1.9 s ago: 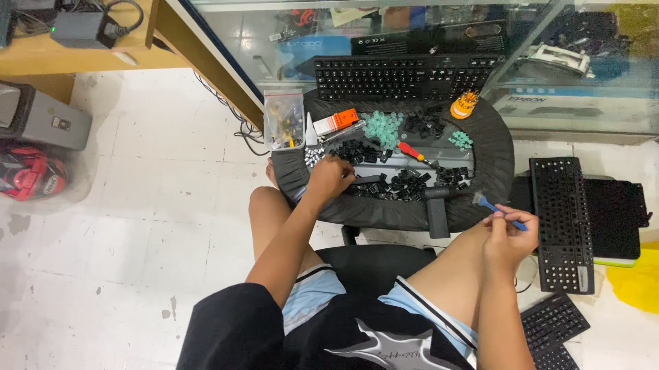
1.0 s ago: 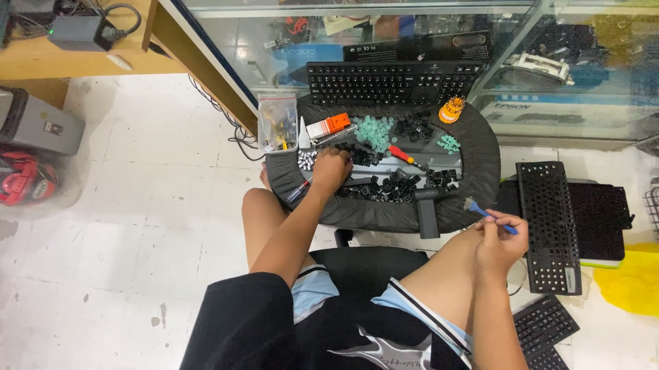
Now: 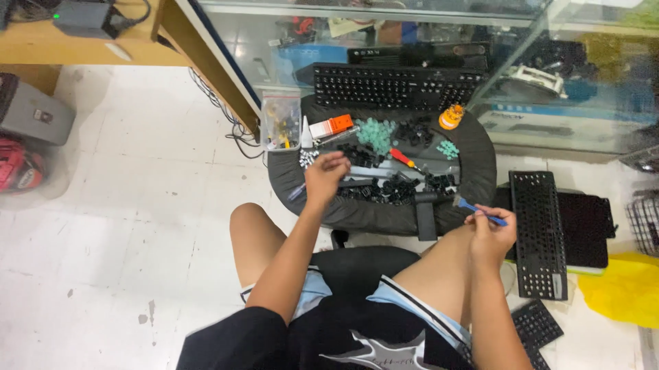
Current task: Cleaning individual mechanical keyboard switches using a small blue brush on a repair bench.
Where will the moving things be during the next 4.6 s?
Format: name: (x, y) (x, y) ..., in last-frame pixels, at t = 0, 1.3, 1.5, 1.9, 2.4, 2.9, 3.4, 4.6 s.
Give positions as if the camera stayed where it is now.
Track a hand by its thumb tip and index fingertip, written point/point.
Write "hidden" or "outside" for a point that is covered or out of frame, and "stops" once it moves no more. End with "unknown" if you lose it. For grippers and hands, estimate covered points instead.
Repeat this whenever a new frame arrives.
small blue brush: (479, 212) (393, 199) (386, 201) (374, 198) (393, 200) (383, 202) (387, 191) (382, 194)
black keycap: (342, 162) (364, 183) (364, 181) (358, 182) (360, 184) (356, 189) (354, 190) (351, 180)
left hand: (350, 165)/(341, 155) (364, 184)/(337, 193) (363, 182)/(336, 192) (363, 183)/(335, 195) (361, 187)/(330, 202) (358, 192)/(326, 205) (356, 194)/(326, 198) (349, 182)/(324, 184)
right hand: (478, 212)/(488, 213) (393, 199)/(390, 201) (387, 199)/(384, 200) (378, 199)/(370, 200) (393, 200)/(387, 200) (386, 198)/(380, 199) (387, 190)/(384, 188) (385, 191)/(384, 197)

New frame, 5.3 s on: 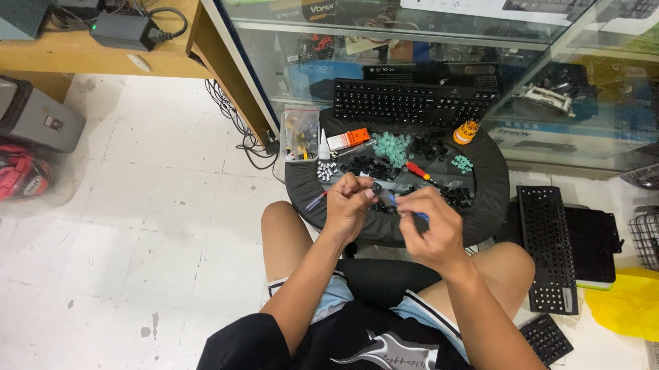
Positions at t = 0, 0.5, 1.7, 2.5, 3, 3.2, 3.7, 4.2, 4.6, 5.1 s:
small blue brush: (405, 207) (400, 208) (414, 197) (507, 222) (503, 221) (504, 222) (481, 224) (438, 214) (429, 222) (418, 226)
black keycap: (376, 188) (375, 189) (362, 194) (345, 192) hidden hidden hidden hidden hidden hidden
black keycap: hidden hidden hidden hidden hidden hidden (375, 181) (397, 198) (397, 198) (391, 198)
left hand: (374, 191)/(348, 194) (374, 192)/(348, 196) (362, 196)/(351, 203) (339, 192)/(340, 184) (351, 184)/(345, 174) (349, 180)/(344, 177) (375, 183)/(370, 176) (395, 203)/(383, 198) (396, 200)/(367, 204) (390, 200)/(359, 206)
right hand: (404, 206)/(398, 212) (400, 207)/(392, 213) (412, 196)/(408, 204) (510, 223)/(510, 221) (506, 222)/(506, 218) (506, 223)/(505, 219) (484, 225)/(481, 220) (434, 213)/(434, 220) (427, 218)/(421, 226) (416, 224)/(408, 230)

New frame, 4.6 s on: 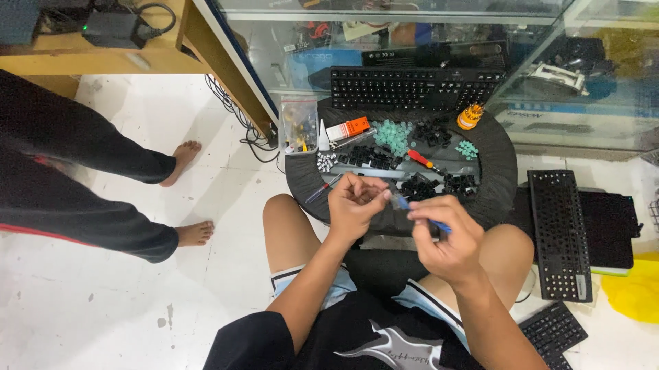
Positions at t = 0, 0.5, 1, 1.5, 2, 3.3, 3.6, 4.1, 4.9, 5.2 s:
small blue brush: (420, 213) (409, 217) (427, 207) (426, 198) (423, 197) (408, 211) (408, 209) (415, 201) (459, 193) (497, 218)
black keycap: (391, 189) (385, 188) (381, 194) (382, 206) (381, 203) (369, 191) (370, 189) (370, 192) (350, 179) (347, 179)
left hand: (391, 191)/(362, 196) (384, 191)/(353, 198) (378, 196)/(346, 201) (381, 210)/(345, 210) (380, 209)/(344, 206) (367, 193)/(337, 194) (368, 192)/(337, 195) (367, 195)/(338, 195) (353, 185)/(343, 174) (345, 181)/(345, 175)
right hand: (418, 209)/(411, 217) (407, 215)/(398, 222) (427, 210)/(430, 211) (423, 198)/(433, 207) (422, 197)/(436, 208) (411, 212)/(426, 225) (408, 206)/(418, 225) (418, 198)/(434, 218) (461, 191)/(469, 201) (501, 218)/(506, 223)

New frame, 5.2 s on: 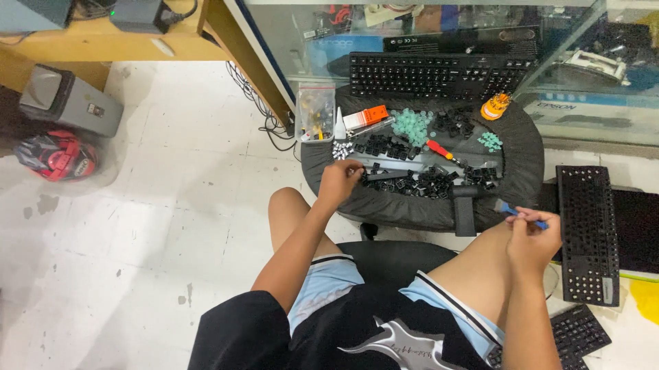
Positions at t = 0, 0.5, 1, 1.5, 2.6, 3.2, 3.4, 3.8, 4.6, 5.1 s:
small blue brush: (520, 214) (524, 213) (529, 213) (519, 211) (416, 202) (434, 180) (428, 187) (435, 180) (440, 177) (434, 174)
black keycap: hidden hidden hidden (387, 154) (403, 184) (394, 188) (392, 190) (393, 191) (393, 189) (390, 186)
left hand: (361, 171)/(361, 165) (363, 168)/(364, 168) (374, 160)/(371, 155) (386, 154)/(386, 151) (403, 189)/(399, 178) (395, 194)/(392, 186) (392, 194)/(387, 181) (393, 195)/(370, 178) (393, 193)/(365, 178) (388, 190)/(358, 179)
right hand: (524, 215)/(530, 219) (529, 212)/(535, 216) (532, 213)/(539, 217) (522, 213)/(530, 218) (414, 200)/(415, 211) (435, 184)/(447, 168) (430, 191)/(444, 173) (436, 183)/(447, 168) (442, 180)/(454, 164) (439, 174)/(449, 161)

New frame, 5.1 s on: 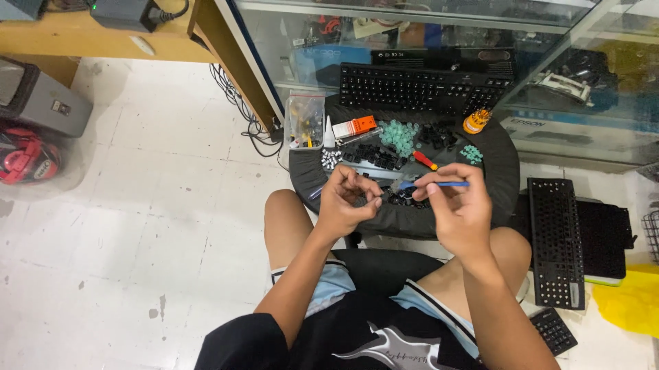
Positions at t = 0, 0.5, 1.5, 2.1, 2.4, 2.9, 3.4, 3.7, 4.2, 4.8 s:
small blue brush: (428, 185) (416, 197) (428, 201) (421, 200) (421, 210) (510, 218) (503, 222) (503, 222) (505, 220) (472, 210)
black keycap: (384, 195) (380, 193) (380, 190) (377, 193) (373, 190) (346, 183) hidden hidden hidden hidden
left hand: (382, 200)/(353, 188) (378, 195)/(347, 187) (379, 193)/(356, 186) (376, 193)/(353, 184) (372, 192)/(352, 183) (344, 185)/(345, 180) (354, 180)/(355, 177) (351, 167)/(350, 163) (344, 157)/(346, 153) (382, 179)/(382, 171)
right hand: (434, 185)/(443, 173) (420, 195)/(426, 178) (430, 201)/(444, 202) (421, 199)/(431, 200) (425, 207)/(434, 200) (513, 218)/(528, 213) (507, 225)/(514, 220) (508, 225)/(515, 219) (510, 224)/(516, 218) (474, 210)/(483, 209)

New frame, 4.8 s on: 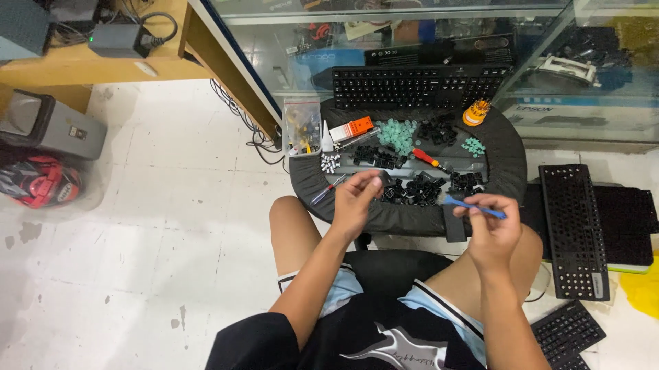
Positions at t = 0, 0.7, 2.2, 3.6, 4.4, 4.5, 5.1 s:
small blue brush: (473, 207) (424, 215) (427, 197) (417, 203) (505, 210) (508, 222) (503, 222)
black keycap: (384, 178) (395, 190) (385, 190) (377, 180) (358, 169) (360, 166) hidden
left hand: (379, 181)/(379, 173) (392, 194)/(394, 187) (377, 189)/(382, 184) (371, 183)/(373, 175) (354, 169)/(357, 171) (357, 168)/(357, 168) (352, 176)/(350, 177)
right hand: (474, 206)/(484, 205) (426, 212)/(433, 231) (431, 193)/(450, 203) (420, 198)/(443, 223) (512, 209)/(523, 217) (514, 220)/(523, 229) (507, 221)/(515, 228)

